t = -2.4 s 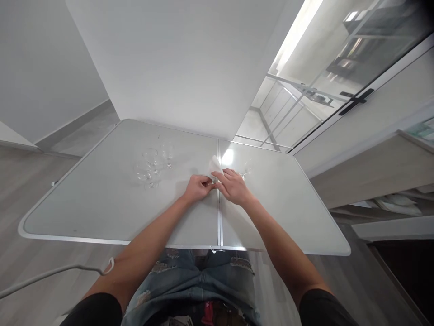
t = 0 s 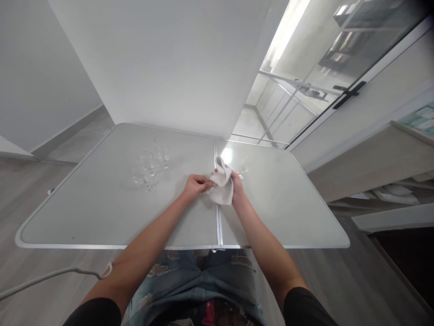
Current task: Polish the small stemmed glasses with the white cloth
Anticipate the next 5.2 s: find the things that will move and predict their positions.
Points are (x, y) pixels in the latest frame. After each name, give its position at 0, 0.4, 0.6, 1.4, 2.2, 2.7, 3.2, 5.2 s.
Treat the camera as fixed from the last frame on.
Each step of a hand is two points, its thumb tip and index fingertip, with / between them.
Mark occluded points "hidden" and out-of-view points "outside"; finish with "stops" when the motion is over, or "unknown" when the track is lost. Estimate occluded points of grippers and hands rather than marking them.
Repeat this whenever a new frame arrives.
white cloth: (222, 184) (209, 180) (207, 180) (214, 193) (214, 184) (211, 194) (209, 188) (215, 185)
small clear stemmed glass: (217, 181) (208, 169) (209, 172) (210, 175) (205, 174) (204, 174) (202, 173) (204, 175)
left hand: (214, 184)/(210, 188) (205, 172)/(205, 179) (209, 178)/(208, 184) (204, 175)/(207, 170) (208, 177)/(205, 165) (206, 177)/(206, 167) (205, 176)/(203, 165) (213, 182)/(207, 166)
right hand: (223, 166)/(218, 171) (215, 175)/(214, 170) (208, 177)/(214, 172) (214, 183)/(213, 187) (210, 184)/(213, 186) (211, 183)/(211, 188) (210, 184)/(210, 185) (218, 176)/(215, 176)

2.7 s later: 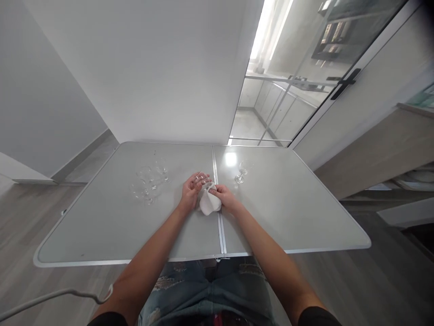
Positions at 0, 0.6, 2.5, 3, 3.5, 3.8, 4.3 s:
white cloth: (210, 201) (209, 195) (215, 191) (210, 189) (209, 192) (208, 193) (212, 191)
left hand: (203, 185)/(203, 174) (202, 183)/(201, 172) (210, 189)/(204, 174) (208, 183)/(198, 176) stops
right hand: (209, 190)/(211, 194) (209, 191)/(210, 192) (216, 183)/(214, 183) stops

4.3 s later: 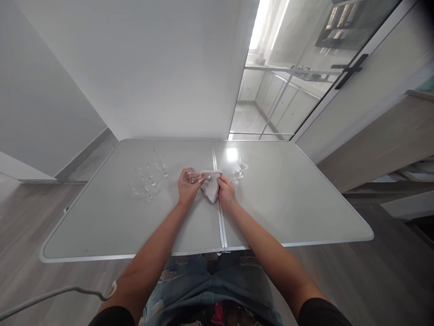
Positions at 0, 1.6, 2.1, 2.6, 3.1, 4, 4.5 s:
white cloth: (211, 187) hidden (211, 191) (212, 192) (214, 194) (234, 208) (255, 191)
small clear stemmed glass: (195, 177) (190, 176) (190, 177) (191, 178) (205, 184) (236, 187) (258, 171)
left hand: (206, 178)/(195, 172) (203, 179)/(192, 173) (201, 178)/(192, 173) (202, 179)/(193, 173) (213, 191)/(209, 178) (222, 197)/(219, 177) (217, 187)/(215, 182)

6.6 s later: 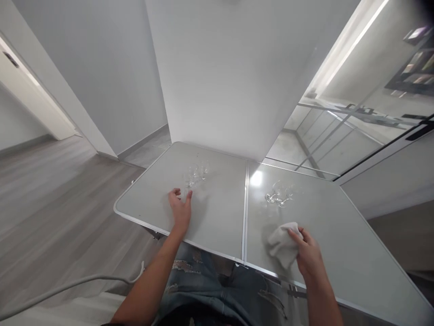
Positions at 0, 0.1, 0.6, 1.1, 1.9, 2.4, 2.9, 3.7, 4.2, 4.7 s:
white cloth: (284, 244) (271, 233) (252, 220) (249, 208) (240, 212) (238, 208) stops
small clear stemmed glass: (184, 187) (186, 188) (211, 194) (228, 203) (233, 211) (231, 209) stops
left hand: (191, 192)/(183, 190) (193, 190)/(181, 185) (216, 200)/(210, 189) (230, 213)/(227, 200) (231, 218)/(231, 205) stops
right hand: (287, 229)/(289, 228) (283, 226)/(283, 223) (265, 206)/(261, 206) (257, 206)/(254, 211) (246, 220)/(237, 202) (243, 220)/(239, 197) stops

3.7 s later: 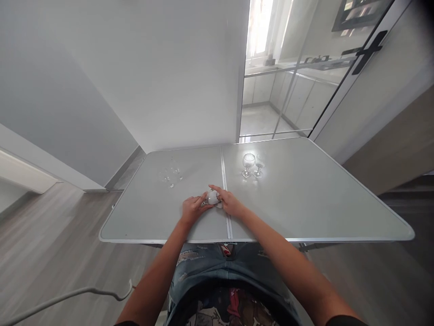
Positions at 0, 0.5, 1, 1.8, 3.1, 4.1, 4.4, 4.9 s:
white cloth: (213, 197) (214, 197) (212, 195) (214, 199) (223, 188) (215, 197) (218, 187) (213, 187)
small clear stemmed glass: (211, 198) (212, 198) (210, 197) (212, 199) (210, 196) (214, 199) (214, 189) (218, 191)
left hand: (212, 205)/(207, 194) (211, 205)/(208, 194) (212, 205)/(208, 194) (212, 206)/(208, 195) (210, 204)/(205, 191) (212, 205)/(208, 197) (211, 191)/(212, 191) (213, 198)/(214, 200)
right hand: (222, 202)/(210, 185) (221, 203)/(209, 187) (220, 204)/(210, 186) (222, 202)/(210, 187) (230, 190)/(231, 181) (220, 186)/(216, 188) (219, 190)/(216, 192) (216, 198)/(211, 198)

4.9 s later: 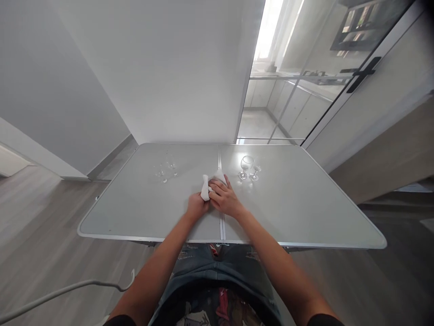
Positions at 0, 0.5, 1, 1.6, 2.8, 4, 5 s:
right hand: (212, 197)/(207, 197) (222, 177)/(218, 181) (207, 194)/(201, 193) (216, 175)/(213, 179) (208, 187)/(209, 187) (210, 180)/(213, 187) (207, 188)/(207, 190)

